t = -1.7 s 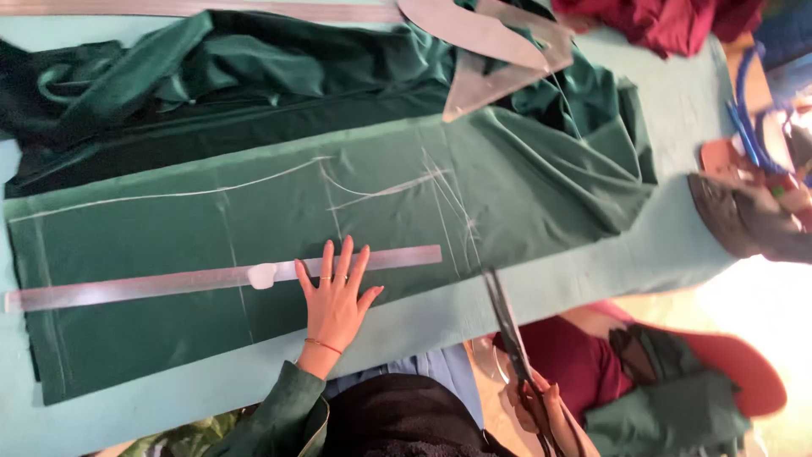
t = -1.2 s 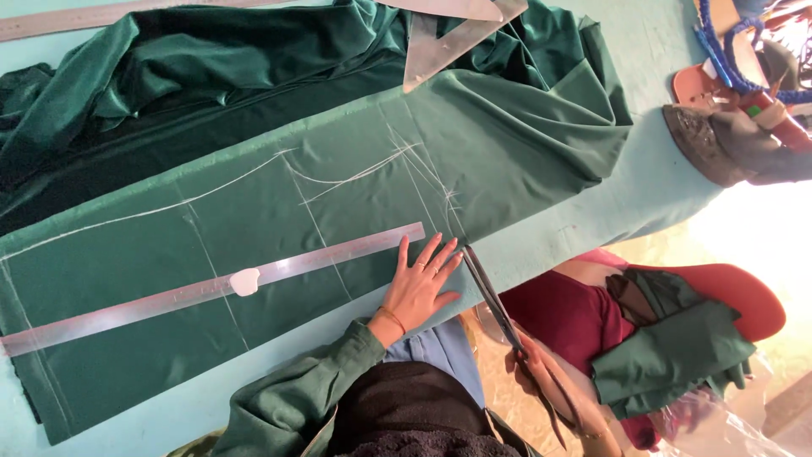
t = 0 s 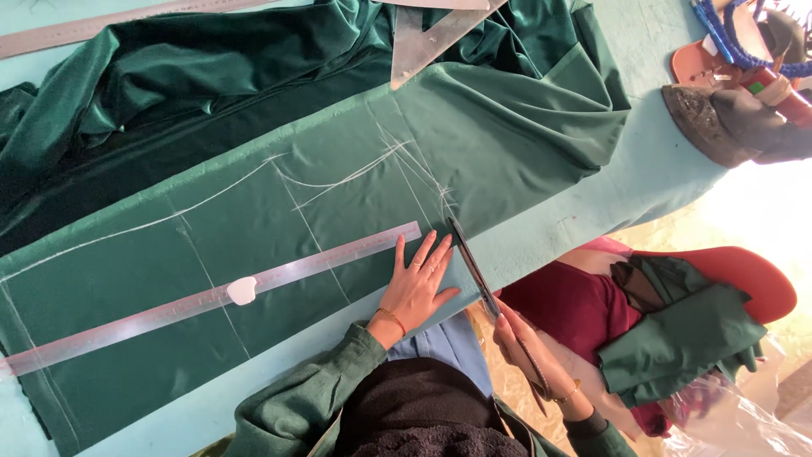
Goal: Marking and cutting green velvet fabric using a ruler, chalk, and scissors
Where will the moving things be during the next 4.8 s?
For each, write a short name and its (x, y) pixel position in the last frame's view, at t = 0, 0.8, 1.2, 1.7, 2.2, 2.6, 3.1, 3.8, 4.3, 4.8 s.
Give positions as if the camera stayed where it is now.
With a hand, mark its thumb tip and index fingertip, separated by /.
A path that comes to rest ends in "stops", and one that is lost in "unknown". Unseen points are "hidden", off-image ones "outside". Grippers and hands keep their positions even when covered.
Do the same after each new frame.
large tailor's scissors: (494, 306) (470, 296) (457, 290) (448, 283) (440, 274) (461, 277) (500, 243) (498, 222) (480, 202) (470, 193)
left hand: (460, 290)/(452, 247) (452, 281)/(442, 243) (444, 276)/(435, 236) (444, 274)/(432, 234) (440, 273)/(433, 234) (439, 279)/(441, 253) (450, 247)/(450, 246) (459, 236)/(431, 201) stops
right hand: (497, 318)/(479, 299) (473, 301)/(458, 319) (464, 294)/(447, 314) (450, 285)/(429, 300) (441, 273)/(422, 290) (462, 278)/(447, 307) (506, 251)/(495, 263) (506, 225)/(497, 249) (486, 208)/(482, 230) (473, 198)/(477, 223)

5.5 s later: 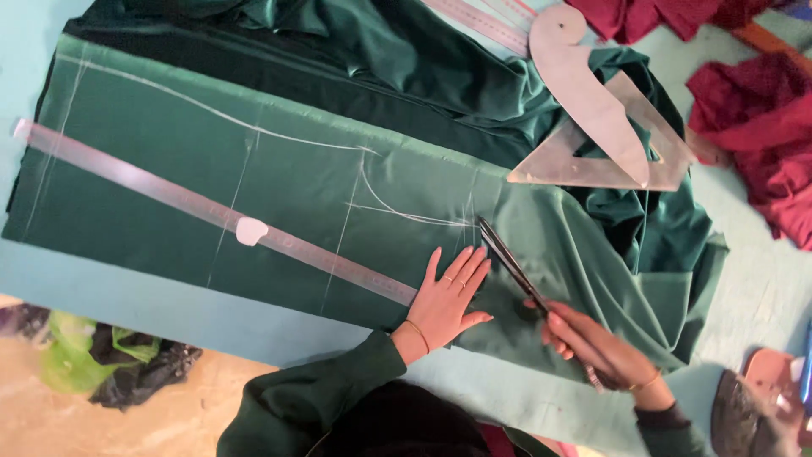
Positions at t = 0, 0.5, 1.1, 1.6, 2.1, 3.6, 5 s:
large tailor's scissors: (538, 300) (552, 229) (548, 226) (538, 226) (517, 235) (440, 258) (340, 229)
left hand: (492, 316)/(489, 260) (494, 316)/(493, 259) (493, 316)/(492, 259) (496, 313)/(491, 259) (494, 313)/(490, 259) (475, 340)/(482, 286) (351, 356)/(379, 304)
right hand: (553, 321)/(529, 302) (564, 248)/(533, 232) (558, 244)/(535, 240) (534, 250)/(525, 239) (509, 250)/(513, 246) (428, 264)/(441, 285) (330, 228)/(334, 262)

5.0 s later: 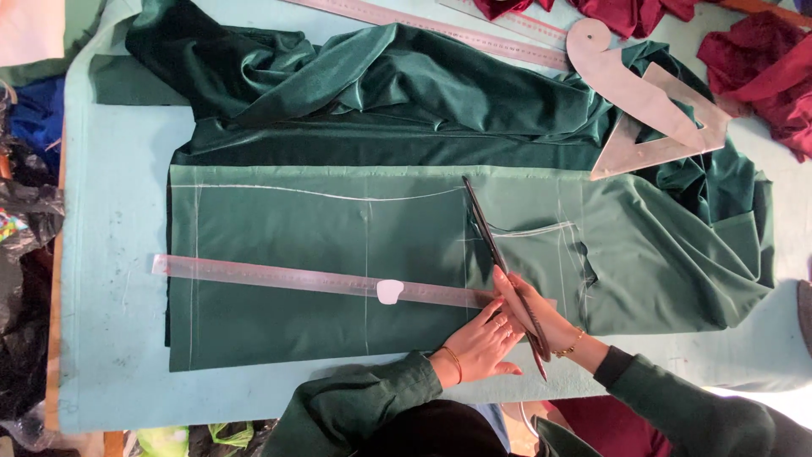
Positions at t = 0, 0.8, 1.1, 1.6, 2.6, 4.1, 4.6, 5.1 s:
large tailor's scissors: (502, 269) (537, 244) (548, 191) (527, 158) (527, 168) (499, 174) (472, 183) (451, 190)
left hand: (524, 375)/(527, 322) (520, 280)/(505, 244) (517, 254)/(491, 210) (515, 252)/(491, 206) (512, 253)/(488, 208) stops
right hand: (494, 270)/(506, 299) (541, 245)/(545, 281) (558, 196)/(540, 204) (533, 154)/(518, 176) (541, 179)/(520, 185) (501, 194)/(494, 183) (477, 196)/(491, 195) (448, 201)/(470, 197)

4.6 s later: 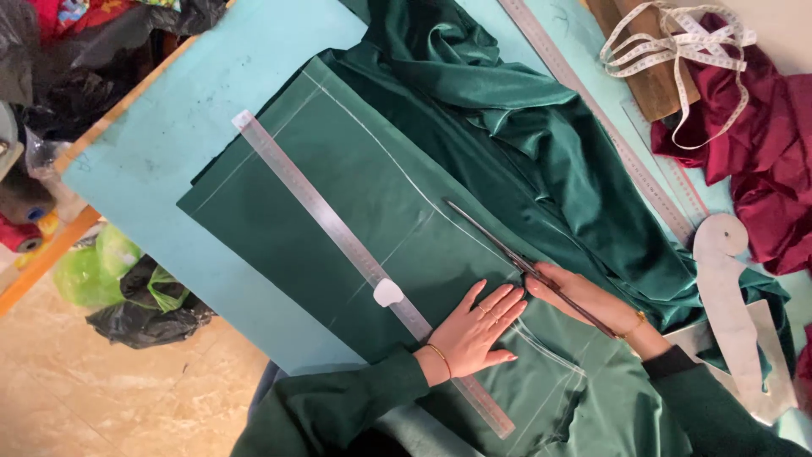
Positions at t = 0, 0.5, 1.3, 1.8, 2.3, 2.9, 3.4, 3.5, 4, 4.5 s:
large tailor's scissors: (530, 270) (509, 260) (462, 220) (437, 190) (412, 159) (400, 142) (383, 122) (380, 122) (399, 102) (555, 230)
bunched green velvet fabric: (558, 178) (558, 178) (558, 178) (558, 178) (558, 178) (558, 178) (558, 178) (558, 178) (552, 170) (575, 186)
left hand: (514, 357)/(525, 303) (512, 357)/(522, 302) (464, 351)/(483, 318) (411, 316)/(428, 282) (405, 303)/(425, 271) (408, 290)/(426, 259) (405, 286)/(423, 255) (406, 283)/(422, 253) (395, 283)/(412, 251) (378, 259)/(391, 207)
right hand: (526, 284)/(538, 293) (499, 268)/(520, 280) (455, 225)/(472, 246) (430, 197)/(444, 218) (407, 168)/(425, 187) (391, 148)/(417, 168) (370, 129)/(400, 147) (371, 131)/(399, 146) (396, 124)/(419, 138) (532, 247)/(566, 258)

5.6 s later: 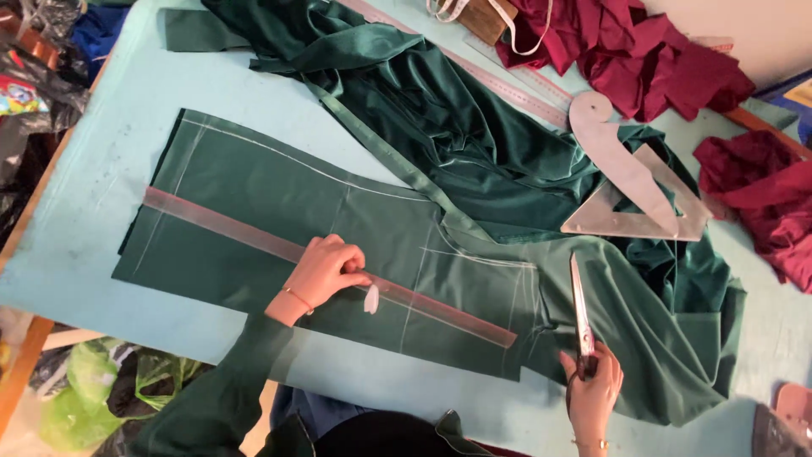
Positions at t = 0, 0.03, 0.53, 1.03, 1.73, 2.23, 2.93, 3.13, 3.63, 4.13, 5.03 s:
large tailor's scissors: (584, 330) (587, 334) (631, 310) (515, 305) (131, 426) (39, 375) (37, 359) (36, 356) (58, 348) (68, 327) (89, 306)
long metal ruler: (336, 269) (341, 267) (477, 256) (460, 249) stops
left hand: (370, 281)/(356, 270) (376, 280)/(365, 268) (455, 289)/(448, 251) (187, 231)/(151, 198) (88, 252)/(83, 222) (90, 260)/(90, 264) (116, 251)/(117, 260) (118, 250)/(115, 261) (112, 249)/(115, 262) (130, 251)/(129, 256) (140, 234)/(131, 238)
right hand: (562, 358)/(587, 355) (564, 360)/(590, 357) (600, 326)/(616, 324) (503, 343)/(518, 323) (146, 445)/(134, 419) (39, 375)/(42, 358) (15, 360)/(41, 345) (15, 354)/(46, 337) (44, 347)/(51, 341) (52, 322)/(62, 322) (70, 298)/(86, 304)

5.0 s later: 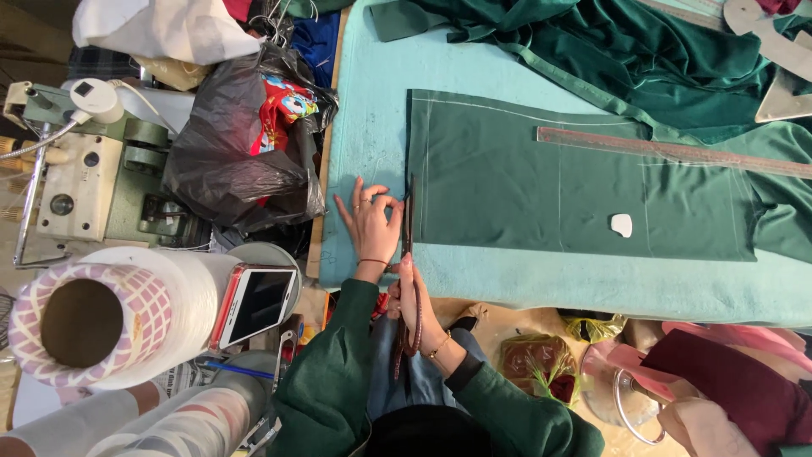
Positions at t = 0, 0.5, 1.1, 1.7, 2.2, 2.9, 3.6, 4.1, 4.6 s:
large tailor's scissors: (407, 264) (408, 255) (409, 234) (413, 210) (420, 183) (421, 164) (423, 155) (476, 256) (518, 351)
narrow green fabric strip: (403, 203) (404, 199) (404, 181) (404, 172) (408, 160) (410, 151) (408, 147) (381, 189) (379, 248)
left hand: (402, 204)/(393, 210) (401, 205)/(394, 211) (398, 206)/(391, 213) (393, 208)/(387, 213) (393, 208)/(388, 213) (394, 209)/(388, 214) (393, 211)/(389, 216) (360, 219)/(365, 222) (393, 276)/(373, 259)
right hand: (406, 255)/(391, 268) (408, 247)/(390, 266) (411, 217)/(398, 245) (412, 196)/(397, 224) (418, 172)/(402, 198) (418, 153)/(404, 181) (421, 143)/(410, 172) (480, 273)/(468, 280) (522, 373)/(500, 366)

